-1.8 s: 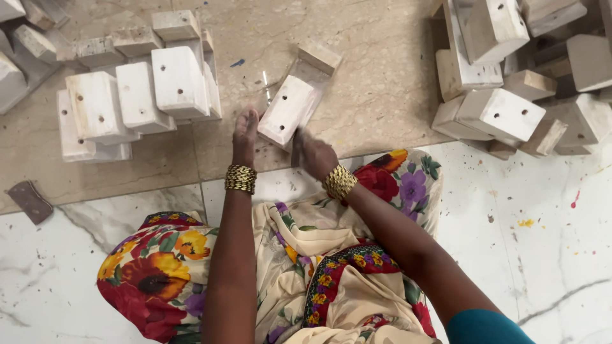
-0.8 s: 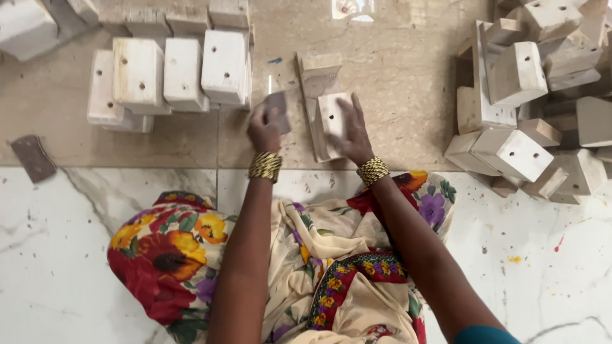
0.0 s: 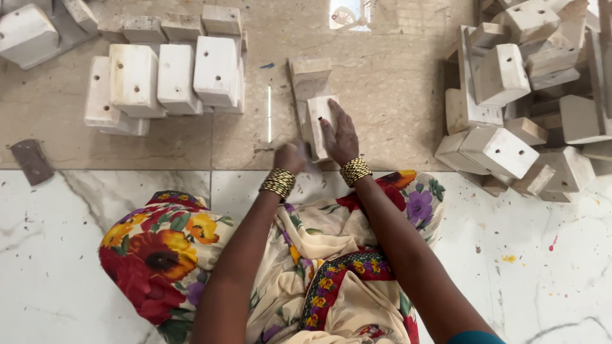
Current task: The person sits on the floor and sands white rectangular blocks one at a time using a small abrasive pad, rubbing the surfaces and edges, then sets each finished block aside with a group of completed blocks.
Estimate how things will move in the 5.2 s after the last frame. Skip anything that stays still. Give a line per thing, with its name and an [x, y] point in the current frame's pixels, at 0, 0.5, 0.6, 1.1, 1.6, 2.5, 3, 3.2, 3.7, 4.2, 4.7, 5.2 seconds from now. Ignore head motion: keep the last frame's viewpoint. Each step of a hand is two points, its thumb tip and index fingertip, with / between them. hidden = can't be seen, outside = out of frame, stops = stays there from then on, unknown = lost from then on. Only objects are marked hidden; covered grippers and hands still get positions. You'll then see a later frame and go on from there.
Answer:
dark abrasive pad: [302, 151] [301, 127] [303, 139] [290, 147] [337, 116] [300, 128] [300, 193] [326, 105] [317, 170] [309, 140] [345, 108] [340, 120]
left hand: [303, 152]/[300, 153] [299, 131]/[293, 118] [302, 146]/[297, 132] [291, 149]/[285, 143] [330, 163]/[294, 130] [257, 111]/[261, 111] [257, 108]/[259, 108] [269, 109]/[269, 109] [277, 111]/[279, 112] [271, 110]/[276, 112] [280, 119]/[283, 121] [319, 141]/[298, 122]
right hand: [324, 121]/[333, 100] [324, 121]/[333, 100] [323, 123]/[332, 101] [326, 130]/[337, 112] [338, 126]/[335, 118] [295, 132]/[293, 124] [310, 190]/[312, 180] [336, 111]/[328, 106] [327, 172]/[319, 165] [309, 151]/[304, 139] [352, 96]/[347, 96] [346, 117]/[352, 115]

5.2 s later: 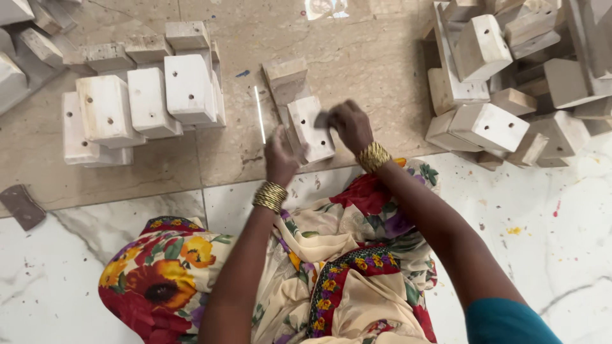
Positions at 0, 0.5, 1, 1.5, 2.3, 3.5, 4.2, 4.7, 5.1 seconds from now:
white wooden block assembly with two holes: [301, 114] [300, 112] [292, 115] [288, 120] [301, 131] [280, 106] [280, 106] [279, 108] [276, 102]
dark abrasive pad: [323, 119] [342, 139] [296, 165] [293, 166] [323, 112] [316, 126] [306, 136] [353, 103] [297, 169]
left hand: [305, 143]/[281, 126] [312, 145]/[290, 124] [298, 141]/[269, 121] [287, 136]/[266, 125] [295, 158]/[278, 119] [220, 130]/[213, 125] [221, 123]/[218, 120] [260, 126]/[228, 109] [269, 114]/[212, 90]
right hand: [328, 115]/[334, 113] [351, 135]/[351, 133] [300, 151]/[298, 147] [297, 163]/[299, 163] [331, 118]/[336, 117] [319, 129]/[323, 131] [307, 147]/[310, 135] [353, 107]/[365, 113] [299, 166]/[302, 165]

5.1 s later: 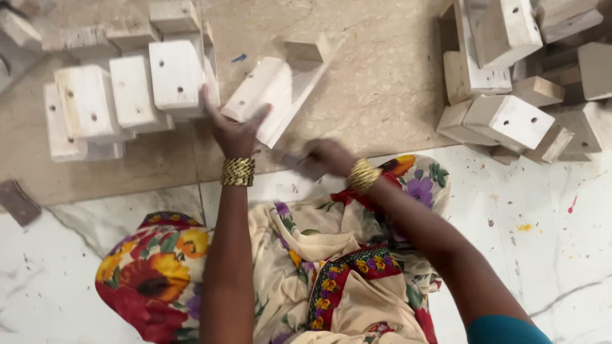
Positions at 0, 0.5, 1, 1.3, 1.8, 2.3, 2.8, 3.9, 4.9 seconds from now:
white wooden block assembly with two holes: [275, 91] [271, 87] [278, 99] [285, 101] [287, 111] [291, 108] [295, 113] stops
dark abrasive pad: [298, 163] [321, 84] [366, 103] [327, 148] [342, 95] [303, 81] [310, 87] [305, 110] [340, 118]
left hand: [267, 107]/[204, 81] [241, 105]/[213, 98] [265, 113]/[223, 103] [280, 132]/[239, 107] [288, 139]/[243, 103] [289, 140]/[258, 104] [297, 138]/[262, 110] [296, 136]/[262, 110] [292, 140]/[263, 110]
right hand: [300, 160]/[303, 158] [321, 82]/[325, 79] [363, 98]/[381, 102] [334, 143]/[334, 138] [347, 95]/[353, 95] [299, 82]/[302, 73] [319, 87]/[317, 80] [309, 110]/[306, 104] [352, 121]/[339, 121]

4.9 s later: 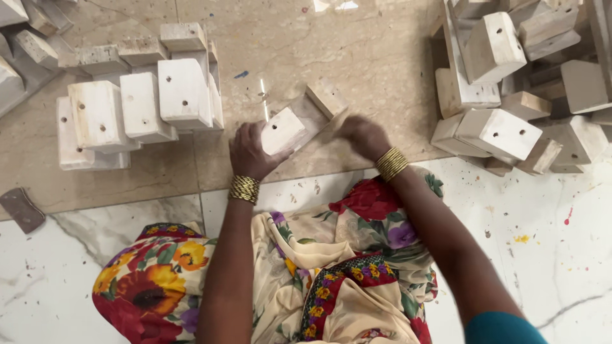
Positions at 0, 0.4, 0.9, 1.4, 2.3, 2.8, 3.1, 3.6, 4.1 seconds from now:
dark abrasive pad: [337, 131] [320, 77] [364, 74] [358, 96] [330, 124] [296, 95] [329, 131] [249, 148] [229, 151]
left hand: [290, 151]/[263, 123] [297, 148]/[271, 114] [295, 148]/[271, 116] [295, 149]/[269, 117] [295, 148]/[267, 116] [294, 150]/[266, 116] [293, 152]/[266, 117] [266, 157]/[243, 137] [212, 139]/[218, 137]
right hand: [349, 134]/[335, 134] [328, 82]/[325, 76] [363, 73]/[364, 76] [364, 97]/[363, 99] [340, 128]/[333, 120] [295, 102]/[304, 98] [331, 136]/[335, 138] [254, 153]/[253, 135] [251, 141]/[270, 116]

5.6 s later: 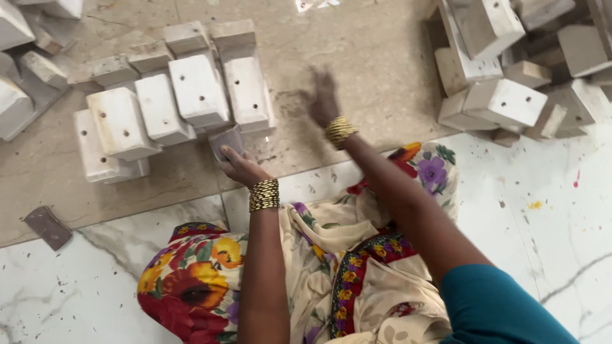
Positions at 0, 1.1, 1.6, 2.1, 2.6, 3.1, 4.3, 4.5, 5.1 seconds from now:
dark abrasive pad: [227, 143] [246, 139] [347, 95] [331, 112] [350, 84] [367, 89] [341, 128] [340, 99] [335, 126]
smaller white wooden block assembly: [514, 106] [327, 130] [321, 127] [325, 129] [328, 124] [326, 125] [314, 122] [318, 124] [319, 124]
left hand: [221, 150]/[223, 148] [231, 143]/[233, 139] [321, 145]/[289, 110] [319, 153]/[300, 124] [317, 153]/[300, 125] [319, 157]/[293, 117] [308, 153]/[283, 130] [321, 155]/[292, 122] [317, 151]/[295, 121]
right hand: [294, 86]/[308, 58] [307, 142]/[277, 134] [348, 98]/[350, 95] [327, 111]/[329, 108] [357, 81]/[356, 77] [375, 87]/[374, 83] [338, 133]/[338, 130] [340, 106]/[341, 99] [338, 126]/[337, 125]

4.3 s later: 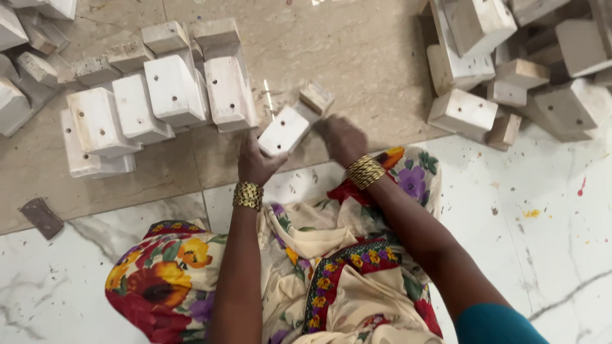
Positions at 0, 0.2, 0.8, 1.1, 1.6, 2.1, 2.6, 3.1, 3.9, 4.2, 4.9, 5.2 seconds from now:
dark abrasive pad: [322, 128] [318, 99] [319, 126] [305, 108] [320, 113] [329, 115] [288, 144] [288, 127] [327, 97] [294, 138] [310, 105] [298, 103]
smaller white wooden block assembly: [293, 122] [295, 125] [297, 125] [295, 125] [294, 128] [301, 131] [296, 129] [291, 126] [300, 123] [301, 122] [298, 134] [300, 135]
left hand: [287, 154]/[262, 130] [299, 155]/[268, 122] [297, 152]/[272, 121] [297, 151]/[271, 121] [296, 153]/[269, 137] [299, 163]/[293, 136] [304, 158]/[251, 122] [302, 166]/[250, 124] [306, 173]/[267, 126] [309, 169]/[266, 123] [305, 165]/[274, 126] [306, 168]/[279, 129]
right hand: [319, 134]/[320, 130] [318, 106]/[320, 99] [322, 126]/[321, 125] [313, 112]/[310, 105] [323, 112]/[323, 112] [338, 111]/[336, 114] [296, 139]/[303, 135] [291, 120]/[294, 118] [321, 107]/[328, 108] [300, 139]/[300, 133] [310, 103]/[319, 107] [298, 116]/[299, 112]

